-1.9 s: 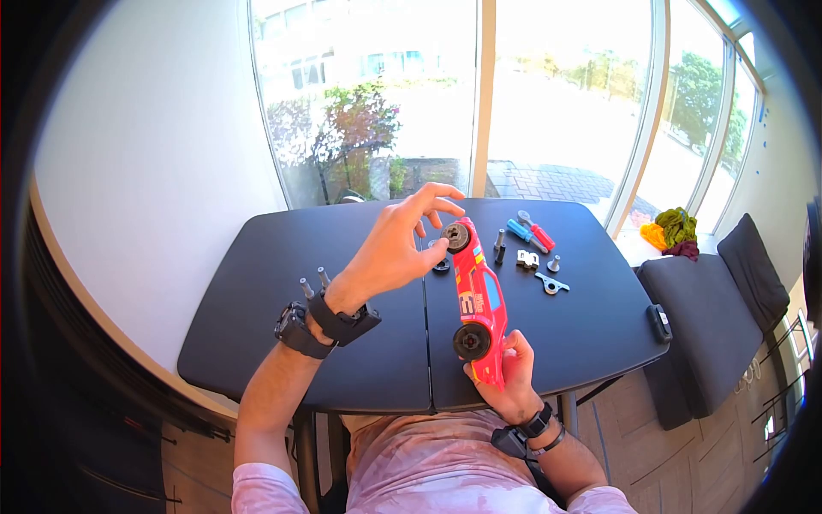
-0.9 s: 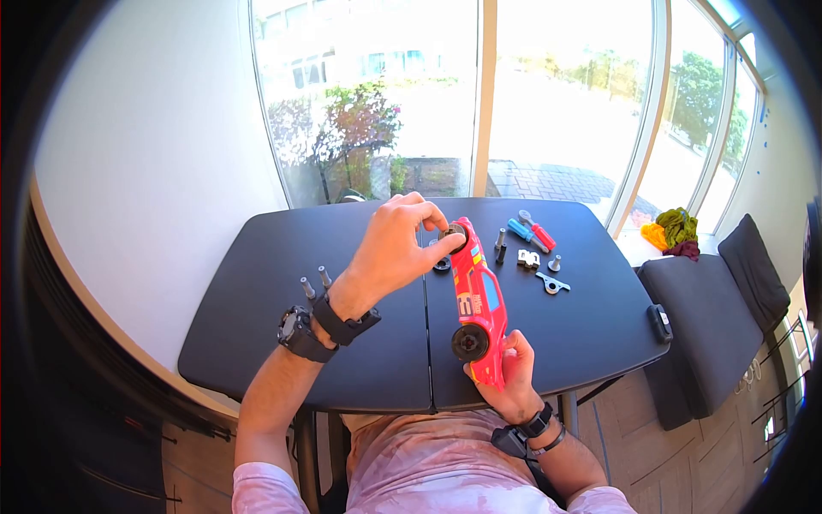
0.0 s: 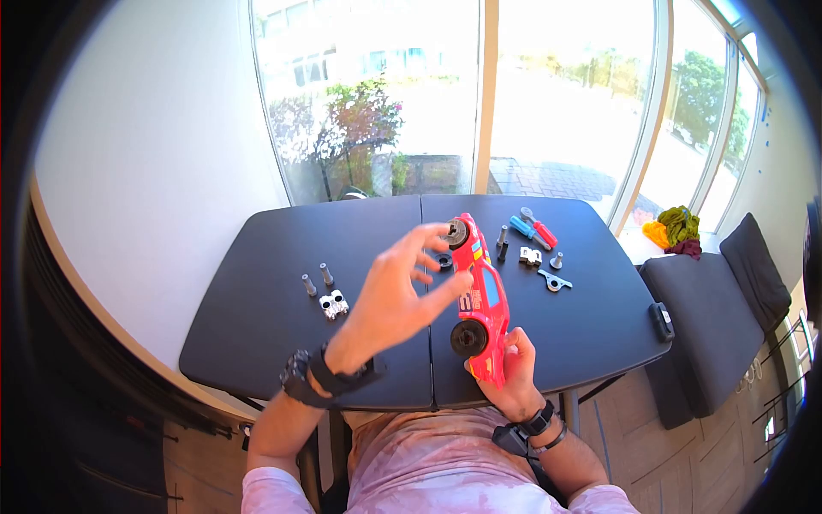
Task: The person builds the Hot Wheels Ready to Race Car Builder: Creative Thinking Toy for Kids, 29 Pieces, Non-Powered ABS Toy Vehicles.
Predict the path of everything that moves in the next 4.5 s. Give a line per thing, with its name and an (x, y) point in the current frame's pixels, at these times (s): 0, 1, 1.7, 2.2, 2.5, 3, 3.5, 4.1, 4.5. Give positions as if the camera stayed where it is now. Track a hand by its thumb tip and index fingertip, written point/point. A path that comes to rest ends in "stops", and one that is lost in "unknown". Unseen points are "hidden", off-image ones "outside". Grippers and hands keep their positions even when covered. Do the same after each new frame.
red toy car body: (482, 296) (407, 303) (401, 302) stops
black toy tire: hidden (462, 261) (469, 268) (424, 335) stops
black wheel hub ring: (444, 262) (444, 262) (444, 262) (444, 262) (444, 262) (444, 262) (442, 263) (446, 281) (437, 325)
left hand: (469, 281)/(449, 233) (370, 313)/(411, 307) unknown
right hand: (503, 335)/(477, 325) (470, 291)/(466, 284) (473, 276)/(476, 268) (431, 352)/(435, 317) (435, 350)/(439, 316) (453, 304)/(472, 305) (444, 274)/(445, 266) (454, 296)/(441, 267) (453, 340)/(429, 307)

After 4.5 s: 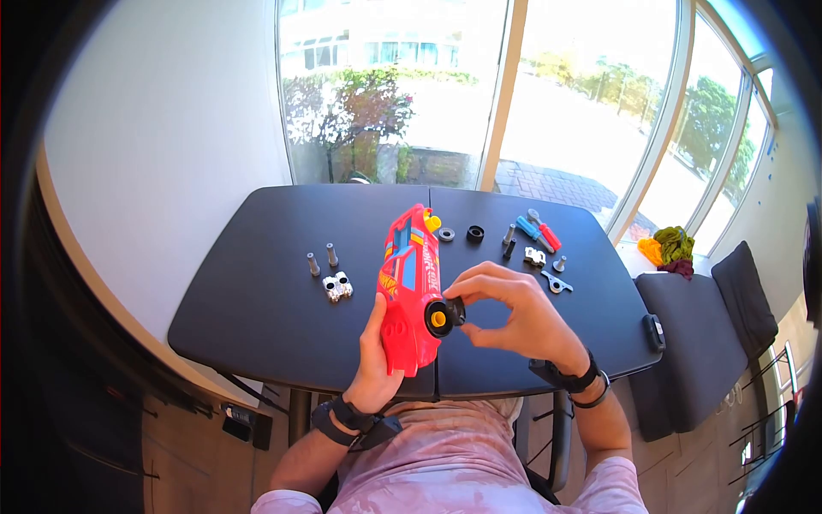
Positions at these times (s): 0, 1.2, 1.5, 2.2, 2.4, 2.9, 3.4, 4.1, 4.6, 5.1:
black wheel hub ring: (456, 311) (440, 321) stops
black plastic screw: (507, 251) (507, 251) (507, 251) (507, 251) (507, 251) (507, 251) (492, 251) (445, 320) stops
right hand: (469, 328)/(450, 293) (455, 338)/(437, 310) (451, 338)/(439, 308) (446, 330)/(451, 312) (474, 298)/(488, 301) (515, 246)/(509, 248) (493, 260)/(493, 237) (458, 330)/(455, 314) stops

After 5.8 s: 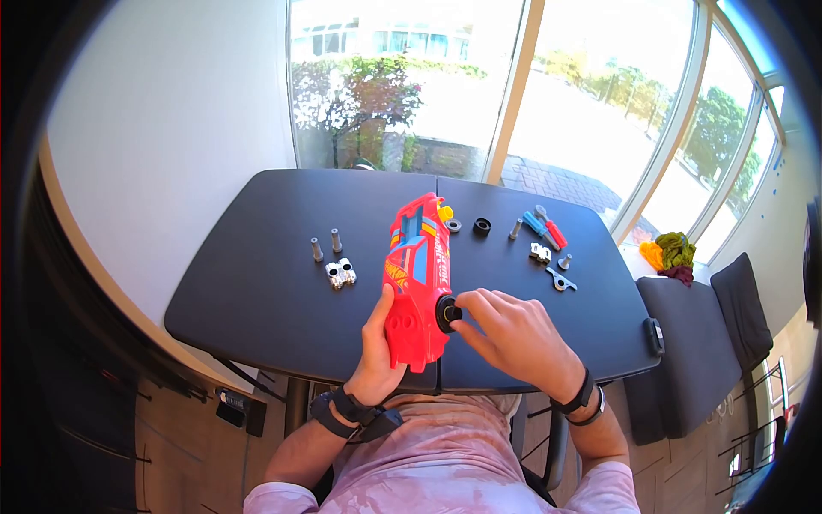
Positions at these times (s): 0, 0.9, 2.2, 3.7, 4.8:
black toy tire: (482, 226) (482, 226) (482, 226) (442, 210) (442, 209)
gray wheel hub ring: (455, 226) (455, 226) (455, 226) (454, 226) (450, 208)
right hand: (461, 326)/(466, 306) (459, 327)/(465, 308) (491, 228)/(489, 224) (458, 221)/(452, 212) (459, 226)/(446, 193)

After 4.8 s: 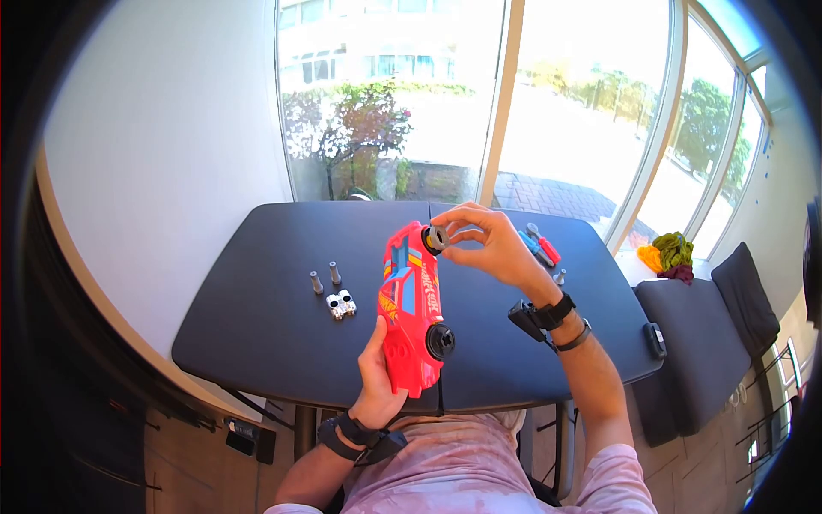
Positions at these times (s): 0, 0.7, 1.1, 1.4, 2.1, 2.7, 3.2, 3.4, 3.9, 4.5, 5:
red toy car body: (411, 306) (412, 307) (410, 307) (411, 306) (410, 308) (411, 308) (412, 307) (412, 308) (413, 308) (416, 309) (431, 307)
gray plastic screw: hidden hidden hidden (506, 254) (470, 215) (439, 239) (440, 238) (442, 239) (441, 239) (455, 244) (465, 248)
left hand: (378, 315)/(411, 303) (378, 316)/(412, 306) (377, 316)/(410, 305) (376, 316)/(409, 305) (376, 316)/(411, 306) (376, 316)/(411, 308) (377, 315)/(412, 308) (377, 316)/(412, 309) (379, 315)/(414, 308) (384, 318)/(415, 310) (399, 324)/(411, 303)
right hand: (448, 255)/(433, 224) (441, 252)/(430, 228) (462, 226)/(465, 228) (502, 239)/(501, 240) (460, 225)/(467, 211) (442, 242)/(450, 230) (454, 233)/(451, 229) (457, 234)/(454, 233) (451, 242)/(453, 233) (446, 242)/(461, 244) (463, 329)/(456, 317)

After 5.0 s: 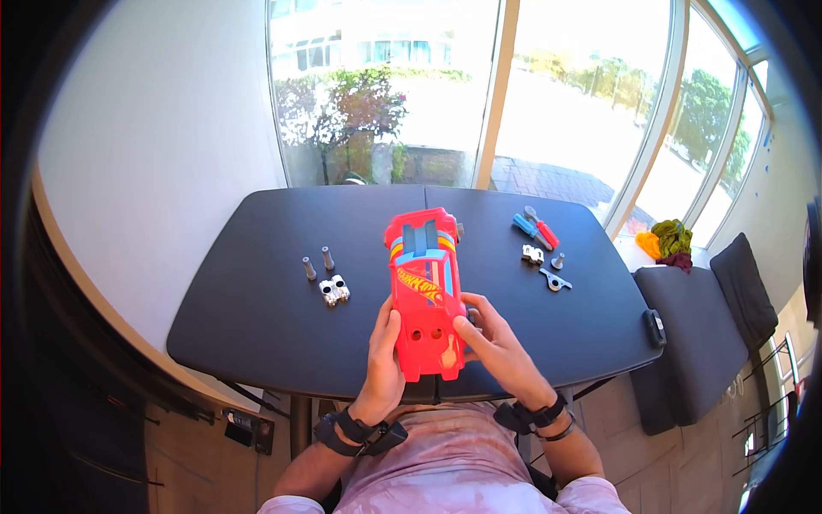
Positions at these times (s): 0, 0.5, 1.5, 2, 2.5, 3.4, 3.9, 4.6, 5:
red toy car body: (425, 292) (445, 292) stops
chrome toy engine piece: (334, 290) (336, 289) (459, 329) (454, 328) (452, 328) (454, 329) stops
gray plastic screw: (327, 258) (327, 258) (327, 258) hidden hidden (447, 331) (450, 336) stops
left hand: (392, 310)/(404, 288) (340, 288)/(333, 277) (456, 339)/(453, 326) (380, 268)/(377, 254) (326, 264)/(332, 254) (451, 339)/(455, 317) (461, 351)/(462, 314) (452, 355)/(455, 328) (464, 356)/(465, 320)
right hand: (458, 315)/(452, 301) (484, 310)/(462, 298) stops

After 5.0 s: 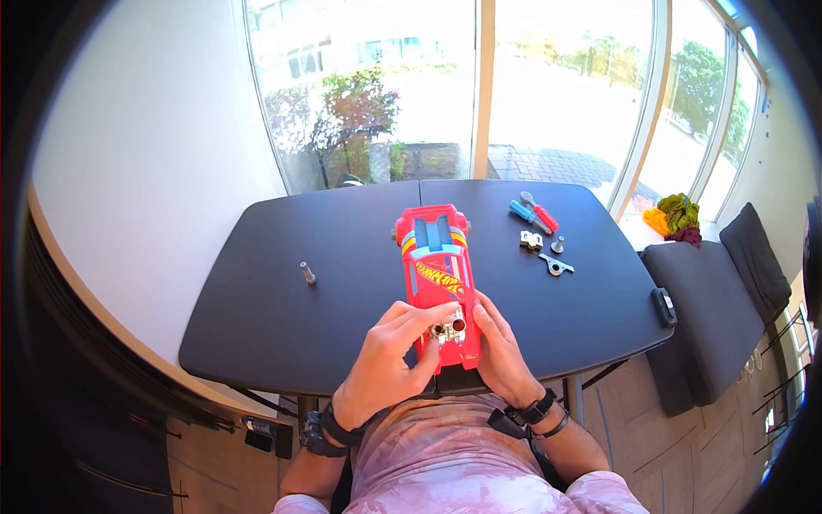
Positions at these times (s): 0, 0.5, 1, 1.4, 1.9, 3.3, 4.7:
gray plastic screw: (307, 274) (307, 274) (307, 274) (307, 274) (307, 274) hidden (463, 327)
left hand: (456, 347)/(454, 311) (446, 344)/(442, 319) (448, 343)/(444, 315) (448, 342)/(441, 308) (446, 345)/(429, 295) (309, 272)/(311, 271) (462, 340)/(463, 315)

